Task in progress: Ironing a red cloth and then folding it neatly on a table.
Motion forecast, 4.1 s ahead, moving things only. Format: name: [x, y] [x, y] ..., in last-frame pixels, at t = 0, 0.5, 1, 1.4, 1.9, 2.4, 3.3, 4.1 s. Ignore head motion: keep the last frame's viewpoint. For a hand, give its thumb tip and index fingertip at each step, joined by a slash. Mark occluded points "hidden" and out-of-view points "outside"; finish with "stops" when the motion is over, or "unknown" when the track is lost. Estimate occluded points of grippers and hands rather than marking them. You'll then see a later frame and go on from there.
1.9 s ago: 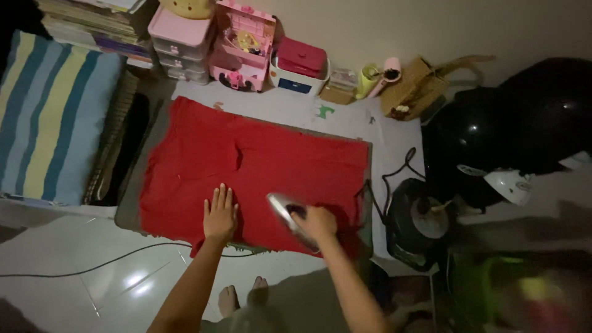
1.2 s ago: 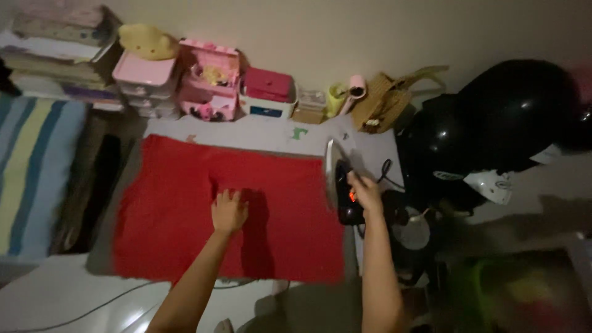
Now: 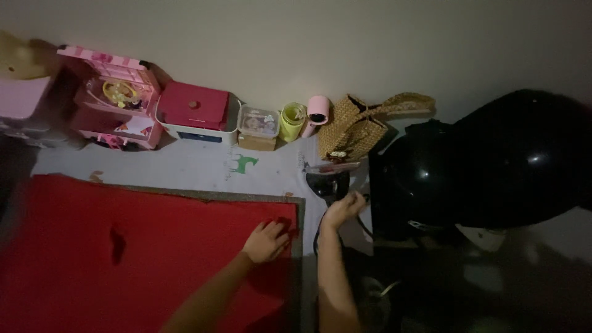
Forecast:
red shirt: [148, 259] [148, 259] [148, 259] [148, 259] [149, 273] [140, 281] [131, 281] [144, 301]
left hand: [278, 244]/[286, 234] [229, 240]/[225, 219] [82, 280]/[76, 251] [65, 283]/[76, 255] [58, 220]/[64, 217] [51, 229]/[42, 227] [20, 232]/[6, 233] outside/[130, 332]
right hand: [353, 192]/[350, 187] [278, 211]/[296, 196] [95, 282]/[90, 261] [93, 267]/[85, 249] [104, 246]/[111, 231] [98, 235]/[117, 231] [59, 292]/[76, 260] outside/[285, 325]

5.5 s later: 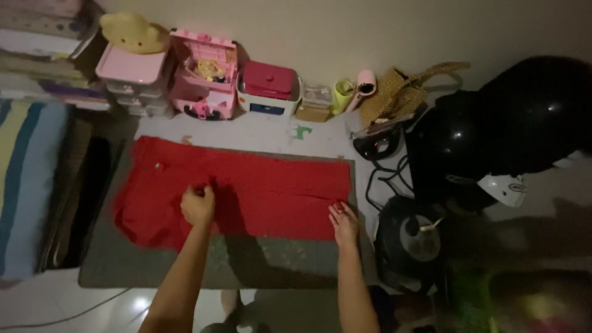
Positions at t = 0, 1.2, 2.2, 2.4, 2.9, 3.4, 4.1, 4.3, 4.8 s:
red shirt: [236, 197] [227, 193] [230, 193] [232, 190] [237, 189] [231, 184] [237, 192] stops
left hand: [207, 184]/[192, 184] [278, 223]/[282, 198] [130, 230]/[134, 211] [118, 227]/[129, 211] [136, 192]/[122, 203] [126, 193]/[117, 192] [196, 221]/[198, 208] [227, 224]/[231, 204] [168, 213]/[149, 198]
right hand: [339, 209]/[340, 200] [321, 200]/[334, 184] [173, 206]/[158, 192] [177, 199]/[168, 190] [214, 181]/[225, 175] [187, 208]/[234, 184] [266, 207]/[292, 198] [293, 217]/[316, 206] [274, 211]/[291, 198]

